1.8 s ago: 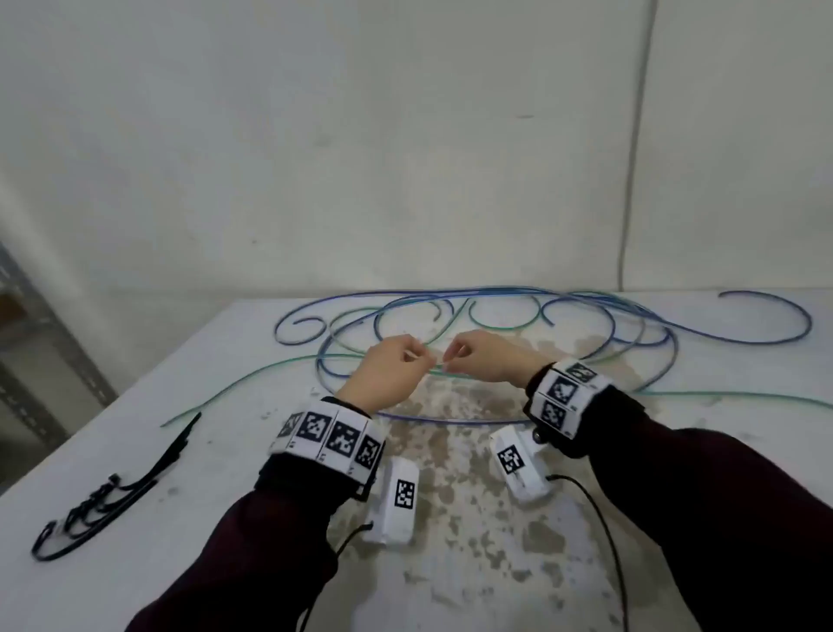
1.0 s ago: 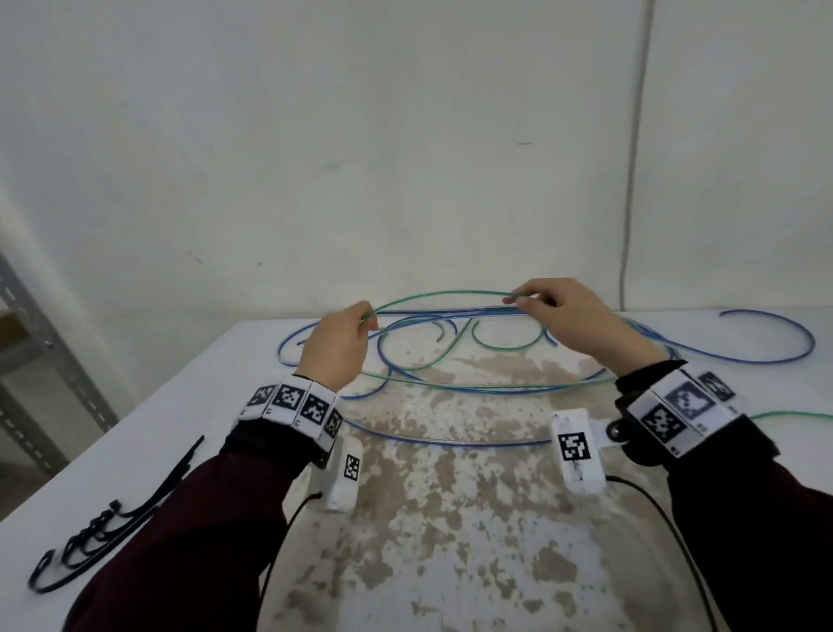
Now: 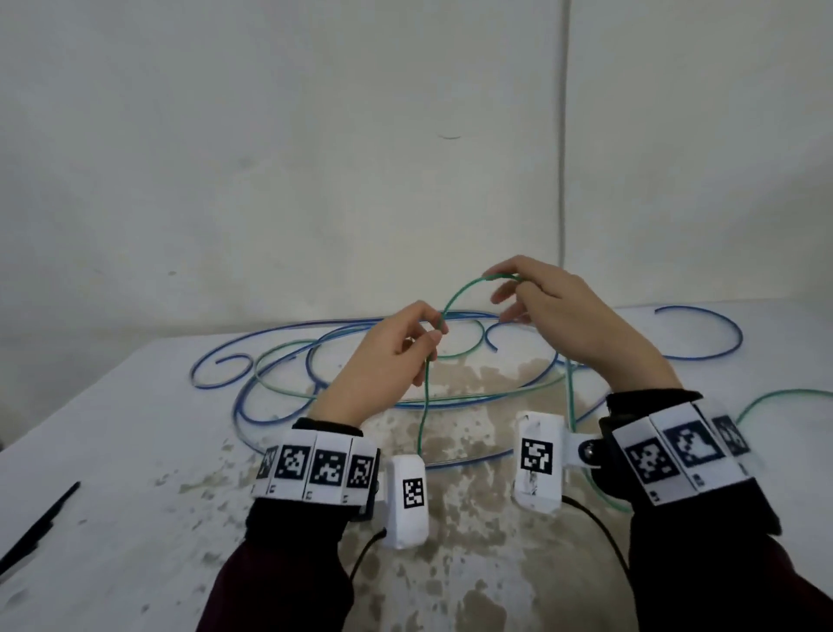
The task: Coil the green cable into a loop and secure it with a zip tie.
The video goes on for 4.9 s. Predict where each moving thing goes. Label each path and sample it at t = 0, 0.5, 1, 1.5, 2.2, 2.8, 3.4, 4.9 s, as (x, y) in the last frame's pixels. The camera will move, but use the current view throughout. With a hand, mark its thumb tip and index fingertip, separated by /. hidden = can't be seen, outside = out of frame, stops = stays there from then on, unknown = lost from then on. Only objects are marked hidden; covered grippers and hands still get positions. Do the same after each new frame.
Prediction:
green cable: (570, 384) (568, 391) (521, 399) (496, 367) (472, 376) (442, 328) (433, 324) (432, 323)
left hand: (436, 329)/(444, 334) (421, 339)/(428, 360) (379, 284)/(393, 298) (434, 285)/(436, 319) (431, 294)/(432, 333) (421, 286)/(418, 320) (410, 283)/(407, 319) (410, 283)/(415, 310)
right hand: (518, 283)/(483, 277) (496, 257)/(473, 269) (459, 311)/(441, 335) (456, 263)/(454, 289) (438, 304)/(420, 346) (447, 287)/(427, 332) (448, 282)/(432, 325) (443, 275)/(443, 312)

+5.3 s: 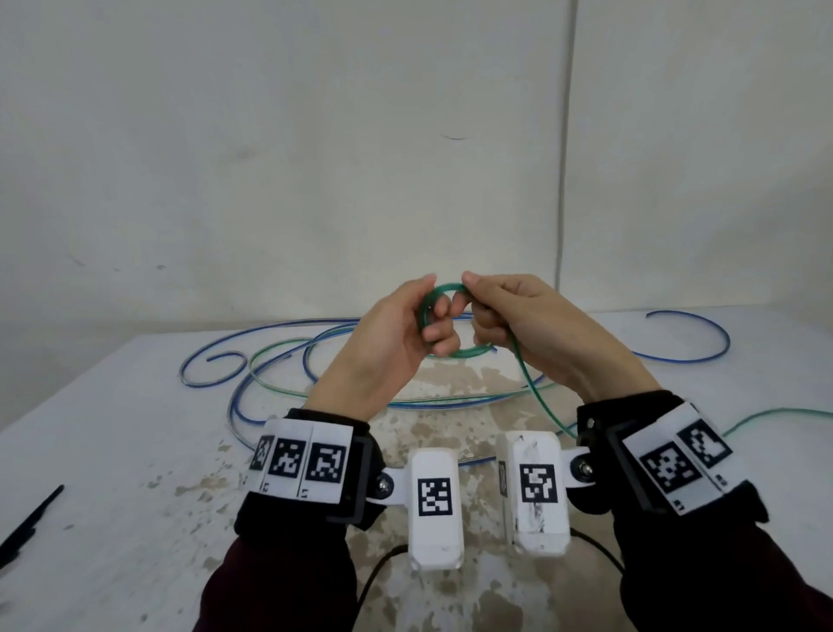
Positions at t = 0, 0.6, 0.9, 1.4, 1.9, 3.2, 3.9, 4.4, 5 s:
left hand: (430, 278)/(434, 307) (431, 278)/(437, 309) (432, 272)/(442, 304) (434, 278)/(437, 322) (418, 267)/(428, 306) (417, 269)/(426, 306) (433, 267)/(441, 301) (432, 267)/(434, 323) (417, 263)/(426, 307)
right hand: (465, 271)/(457, 313) (463, 267)/(457, 308) (465, 268)/(457, 304) (453, 278)/(452, 316) (459, 273)/(448, 314) (461, 267)/(452, 313) (475, 257)/(467, 294) (455, 274)/(454, 315) (449, 279)/(455, 315)

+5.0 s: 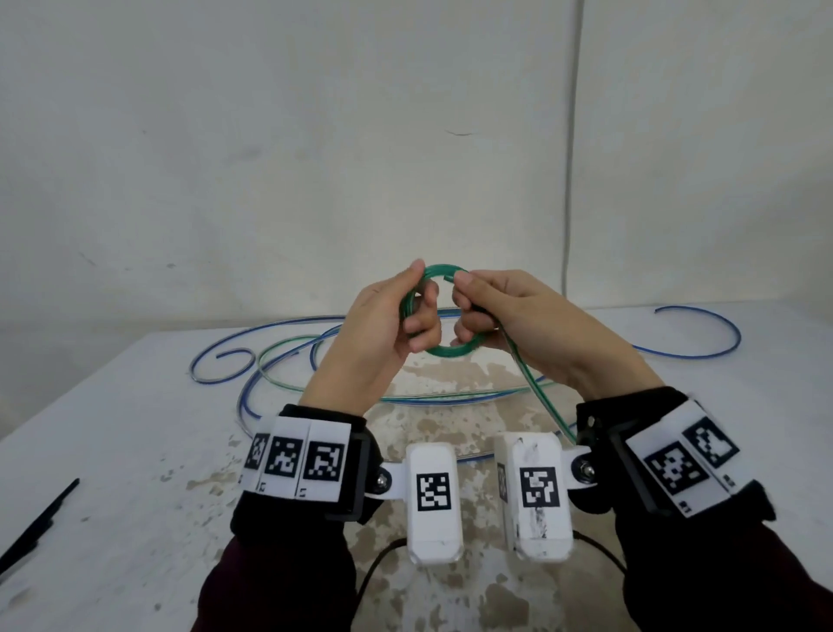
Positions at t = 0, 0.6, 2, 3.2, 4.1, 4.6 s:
green cable: (446, 310) (439, 318) (449, 317) (463, 317) (470, 307) (470, 303)
left hand: (422, 259)/(431, 303) (424, 260)/(425, 312) (436, 266)/(436, 308) (443, 257)/(453, 306) (450, 261)/(459, 300) (449, 291)/(470, 294)
right hand: (454, 275)/(460, 310) (450, 269)/(438, 316) (464, 266)/(450, 307) (474, 253)/(471, 296) (477, 246)/(479, 295) (482, 247)/(481, 292)

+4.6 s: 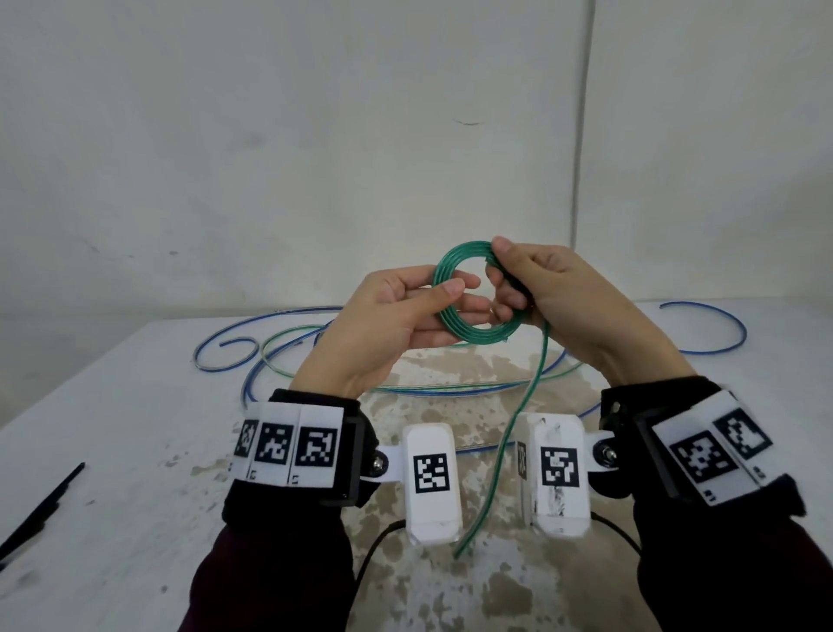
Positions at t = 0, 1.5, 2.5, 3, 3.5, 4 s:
green cable: (479, 293) (470, 352) (462, 281) (472, 267) (471, 317) (461, 301)
left hand: (458, 281)/(478, 284) (470, 295)/(460, 337) (438, 239)/(449, 278) (432, 228)/(452, 264) (458, 261)/(457, 309) (450, 263)/(454, 296)
right hand: (491, 237)/(490, 282) (462, 269)/(464, 301) (493, 239)/(476, 275) (503, 225)/(472, 258) (478, 253)/(471, 305) (486, 236)/(463, 283)

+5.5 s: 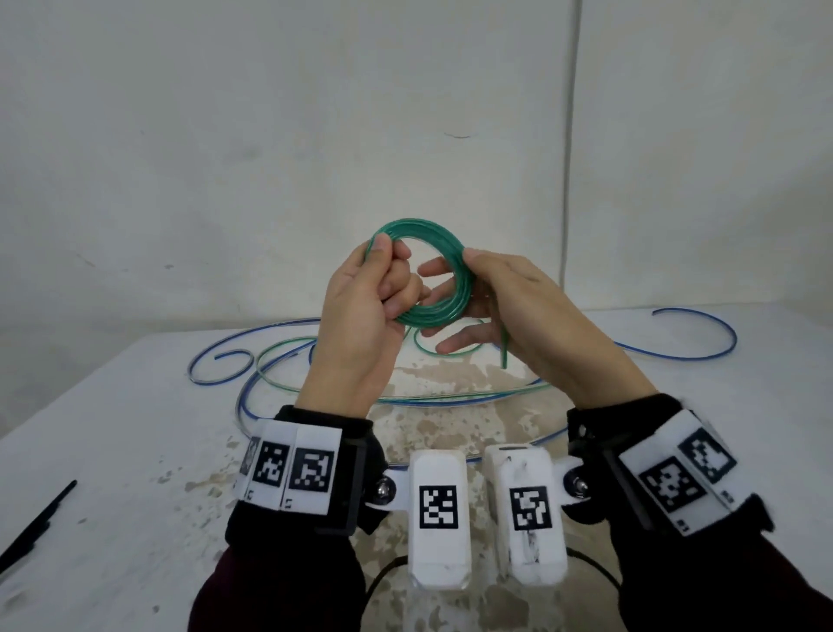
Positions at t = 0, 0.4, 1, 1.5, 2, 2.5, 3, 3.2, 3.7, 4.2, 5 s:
green cable: (419, 272) (402, 246) (452, 313) (436, 304) (402, 306) (182, 468) (75, 536) (79, 540) (88, 542) (88, 546) (365, 401)
black zip tie: hidden hidden hidden hidden hidden hidden hidden hidden (59, 498) (55, 501) (328, 308)
left hand: (381, 237)/(408, 256) (353, 229)/(380, 240) (435, 273)/(442, 305) (417, 247)/(418, 292) (379, 244)/(385, 292) (70, 471)/(69, 466) (10, 523)/outside (12, 510)/outside (22, 514)/outside (10, 519)/(12, 521) (328, 317)/(330, 300)
right hand: (465, 252)/(421, 278) (456, 237)/(402, 256) (479, 253)/(484, 300) (475, 259)/(446, 287) (439, 254)/(404, 299) (199, 389)/(191, 443) (94, 451)/(82, 511) (99, 457)/(86, 514) (104, 460)/(92, 518) (100, 461)/(94, 518) (338, 329)/(366, 376)

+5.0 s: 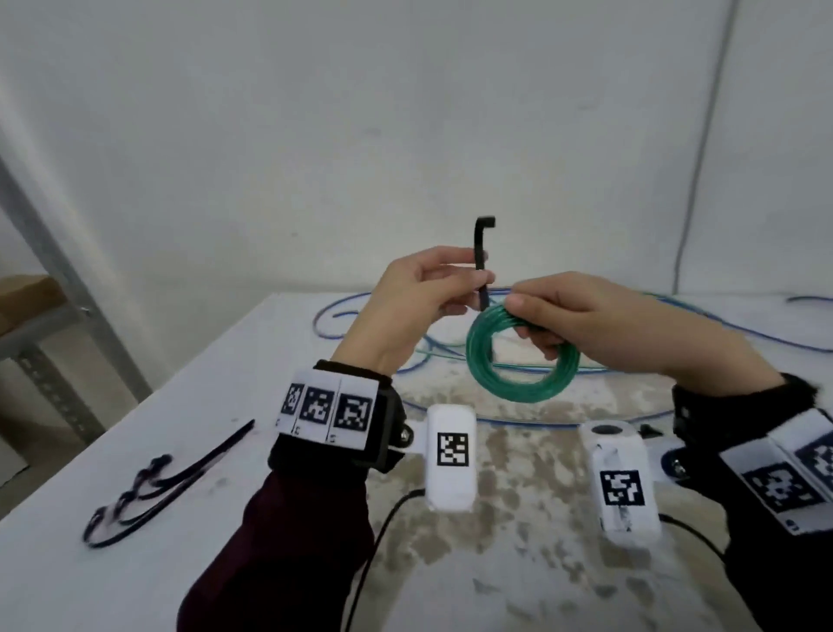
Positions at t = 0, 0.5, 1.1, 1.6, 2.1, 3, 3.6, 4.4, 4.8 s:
green cable: (522, 353) (599, 319) (566, 316) (566, 317) (552, 310) (542, 304) (546, 311) (577, 355) (584, 347)
black zip tie: (480, 271) (563, 270) (563, 301) (562, 312) (547, 292) (556, 246) (574, 261) (604, 288) (600, 266)
left hand: (480, 279)/(482, 264) (539, 235)/(566, 246) (539, 245)/(557, 268) (556, 247)/(551, 268) (536, 242)/(534, 260) (534, 232)/(546, 239) (559, 247)/(582, 253) (592, 279)/(600, 311) (586, 269)/(583, 299)
right hand: (500, 289)/(524, 332) (584, 266)/(607, 308) (559, 258)/(582, 302) (564, 252)/(570, 299) (580, 282)/(551, 235) (567, 238)/(564, 287) (575, 230)/(575, 247) (614, 230)/(592, 259) (587, 259)/(600, 271)

